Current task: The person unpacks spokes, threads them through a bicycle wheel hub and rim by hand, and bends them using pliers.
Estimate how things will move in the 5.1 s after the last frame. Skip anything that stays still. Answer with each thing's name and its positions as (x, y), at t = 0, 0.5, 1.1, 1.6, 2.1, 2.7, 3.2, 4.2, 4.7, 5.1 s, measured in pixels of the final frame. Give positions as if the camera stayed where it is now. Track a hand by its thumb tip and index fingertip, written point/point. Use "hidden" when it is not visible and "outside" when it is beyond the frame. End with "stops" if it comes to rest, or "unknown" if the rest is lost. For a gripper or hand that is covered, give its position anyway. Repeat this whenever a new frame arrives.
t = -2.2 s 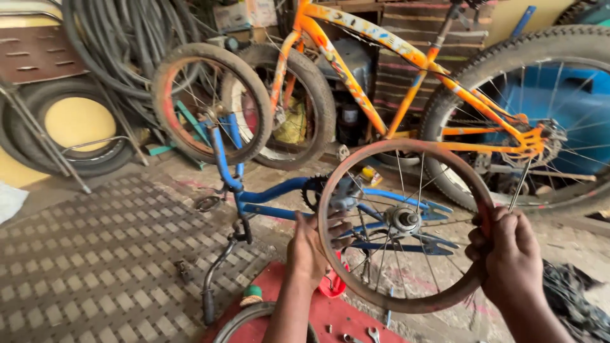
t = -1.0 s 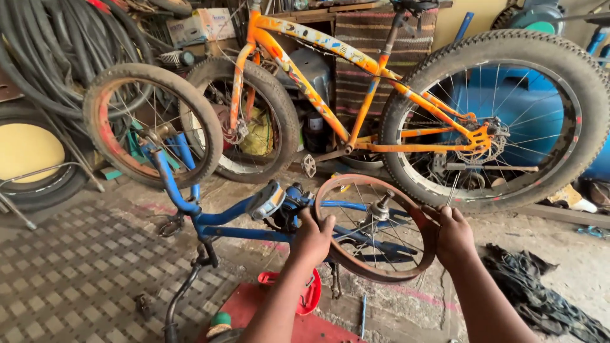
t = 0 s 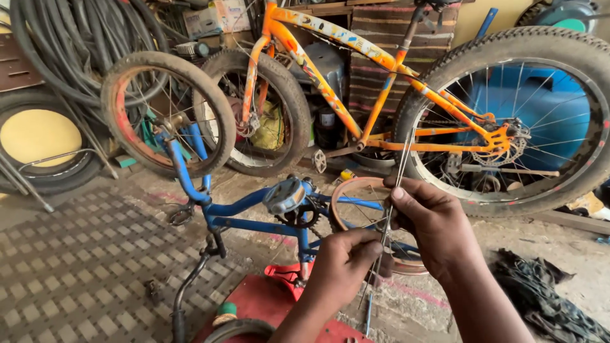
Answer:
small rusty spoked wheel rim: (383, 224) (383, 224) (383, 224) (383, 224) (383, 224) (387, 225) (396, 189) (390, 176) (369, 179) (368, 183)
thin metal spoke: (397, 186) (391, 201) (448, 187) (401, 181) (411, 184) (398, 186) (401, 170) (406, 150) (374, 156) (380, 157)
thin metal spoke: (386, 229) (373, 263) (314, 331) hidden hidden hidden hidden hidden hidden hidden
left hand: (381, 245)/(388, 243) (376, 251)/(375, 246) (337, 277)/(337, 282) (394, 250)/(396, 252) (399, 235)/(388, 228) (380, 260)/(356, 242) (382, 255)/(359, 230) (381, 251)/(351, 223) (370, 251)/(337, 217) (370, 251)/(333, 214)
right hand: (400, 195)/(390, 186) (389, 208)/(385, 211) (449, 192)/(440, 187) (403, 224)/(395, 204) (406, 217)/(400, 222) (401, 230)/(398, 220) (395, 226)/(395, 222) (386, 228)/(392, 228) (387, 177)/(358, 153) (379, 175)/(365, 162)

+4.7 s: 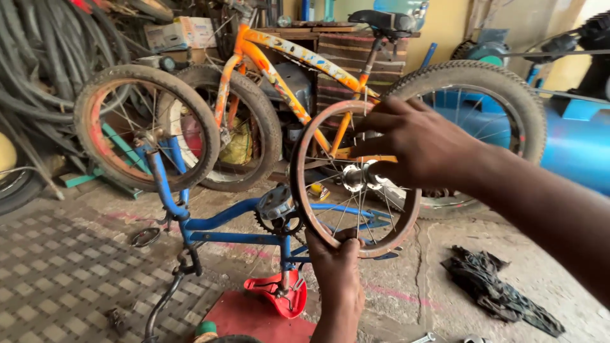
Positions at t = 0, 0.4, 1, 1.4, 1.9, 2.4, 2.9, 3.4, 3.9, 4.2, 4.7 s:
small rusty spoked wheel rim: (356, 178) (356, 182) (355, 182) (360, 192) (356, 214) (360, 224) (365, 230) stops
thin metal spoke: (364, 157) (366, 159) (369, 162) (403, 139) (411, 174) (418, 207) (388, 222) (408, 220) (400, 220) (402, 220) (412, 203)
left hand: (357, 243)/(325, 216) (358, 242)/(322, 213) (356, 240)/(313, 209) (352, 236)/(317, 216) (349, 230)/(326, 224) (335, 231)/(328, 231) (351, 229)/(349, 216) (351, 235)/(349, 226) (350, 236)/(345, 234) (351, 237)/(347, 235) (397, 208)/(392, 206)
right hand: (376, 174)/(351, 155) (365, 174)/(352, 164) (367, 172)/(352, 162) (415, 121)/(408, 106) (430, 188)/(433, 181) (404, 213)/(405, 207) (378, 225)/(382, 213) (362, 231)/(367, 221) (367, 229)/(372, 221) (366, 229)/(373, 221) (416, 204)/(422, 199)

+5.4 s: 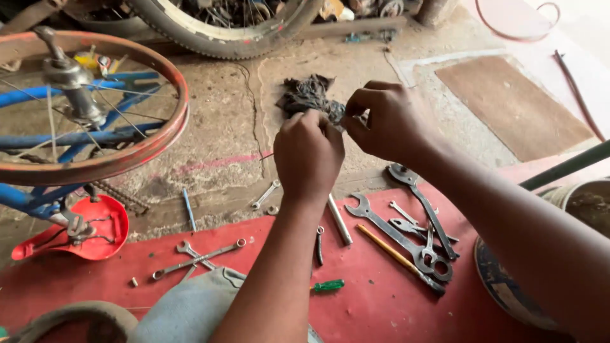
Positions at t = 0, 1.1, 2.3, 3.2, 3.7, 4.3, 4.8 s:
thin metal spoke: (341, 122) (398, 181) outside hidden hidden hidden hidden
blue-handled pliers: (419, 232) (420, 228) (309, 115) hidden outside outside outside
left hand: (326, 118)/(324, 126) (372, 182)/(371, 183) outside/(46, 8) unknown
right hand: (344, 119)/(352, 114) (411, 231)/(411, 221) (292, 158)/(291, 142) outside outside outside outside

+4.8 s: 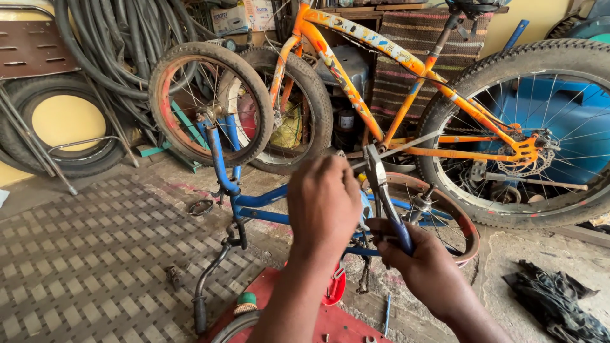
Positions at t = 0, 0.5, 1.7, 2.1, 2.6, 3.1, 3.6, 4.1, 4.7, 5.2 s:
thin metal spoke: (389, 152) (397, 159) (412, 173) (421, 176) hidden hidden hidden hidden hidden hidden
thin metal spoke: hidden hidden hidden hidden hidden outside outside outside outside (357, 287)
blue-handled pliers: (385, 198) (380, 203) (388, 201) (395, 200) (556, 181) (569, 198) (394, 265) outside outside (338, 288)
left hand: (346, 171)/(343, 173) (354, 172)/(349, 174) (372, 185)/(367, 189) (383, 189)/(381, 186) (405, 188)/(404, 189) (432, 301)/(424, 303) (357, 325)/(355, 327) outside (313, 337)/(314, 339) (246, 236)/(250, 240)
right hand: (380, 246)/(371, 231) (374, 254)/(369, 230) (377, 244)/(381, 239) (385, 242)/(389, 243) (500, 204)/(502, 210) (526, 202)/(527, 203) (375, 265)/(381, 256) outside outside (342, 297)/(345, 283)

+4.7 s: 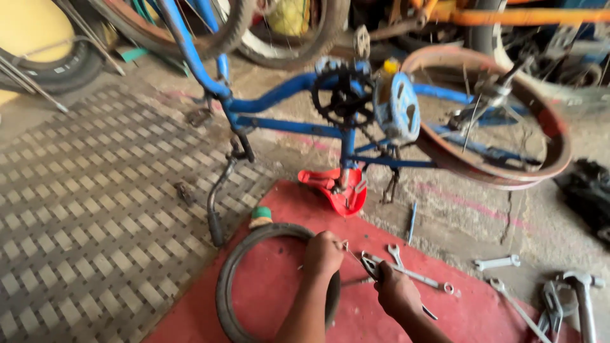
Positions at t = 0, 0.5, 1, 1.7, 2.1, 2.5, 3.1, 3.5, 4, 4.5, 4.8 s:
thin metal spoke: hidden hidden (348, 127) (396, 158) (406, 159) (409, 129) (403, 129) (383, 129) (336, 46) (305, 47) (318, 51)
thin metal spoke: (360, 260) (388, 197) (457, 37) (394, 70) (416, 47) (440, 11) (434, 16) (404, 27) outside outside outside
blue-handled pliers: (386, 277) (370, 206) (550, 150) (465, 157) (477, 144) (497, 112) (479, 115) (440, 147) (401, 147) (376, 147) (421, 96)
left hand: (337, 245)/(339, 246) (249, 147)/(255, 151) (338, 80)/(341, 77) (395, 101)/(395, 94) (402, 112)/(407, 98) (412, 131)/(425, 124) (402, 125)/(413, 121) (389, 90)/(391, 80) (335, 54)/(344, 59) (304, 60)/(308, 57) (315, 55)/(317, 54)
right hand: (378, 283)/(383, 276) (375, 216)/(378, 200) (477, 138)/(478, 119) (400, 137)/(400, 124) (414, 117)/(414, 110) (431, 74)/(431, 65) (420, 81)/(422, 74) (391, 118)/(388, 109) unknown

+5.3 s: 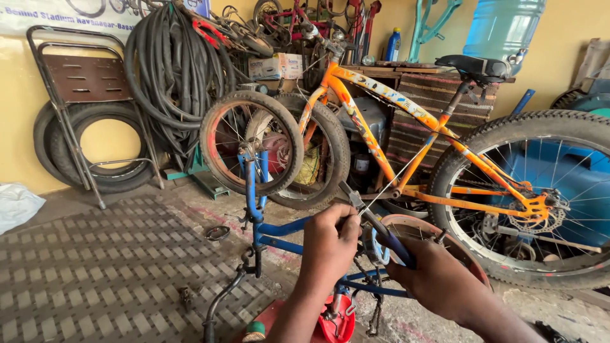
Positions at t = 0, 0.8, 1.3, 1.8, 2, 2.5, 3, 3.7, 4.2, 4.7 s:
thin metal spoke: (357, 215) hidden hidden (388, 215) (379, 208) (354, 182) (343, 183) (350, 186) (351, 188) (355, 189)
thin metal spoke: (383, 191) (385, 190) (389, 189) (393, 212) (383, 206) (356, 182) (347, 183) (353, 186) stops
blue-handled pliers: (377, 227) (377, 228) (381, 227) (442, 232) (459, 230) (412, 205) (394, 219) (389, 223) stops
left hand: (357, 217)/(357, 216) (356, 215)/(353, 215) (356, 218)/(354, 218) (384, 218)/(384, 219) (380, 215)/(383, 219) (354, 184)/(355, 182) (342, 188)/(344, 189) (347, 191)/(350, 185) (349, 192)/(351, 187) (352, 193)/(355, 195)
right hand: (386, 269)/(396, 268) (379, 269)/(383, 252) (379, 267)/(391, 251) (423, 265)/(425, 255) (440, 259)/(445, 247) (414, 235)/(417, 230) (395, 246)/(394, 243) (392, 253)/(389, 242) (394, 252)/(388, 238) (403, 251)/(413, 237)

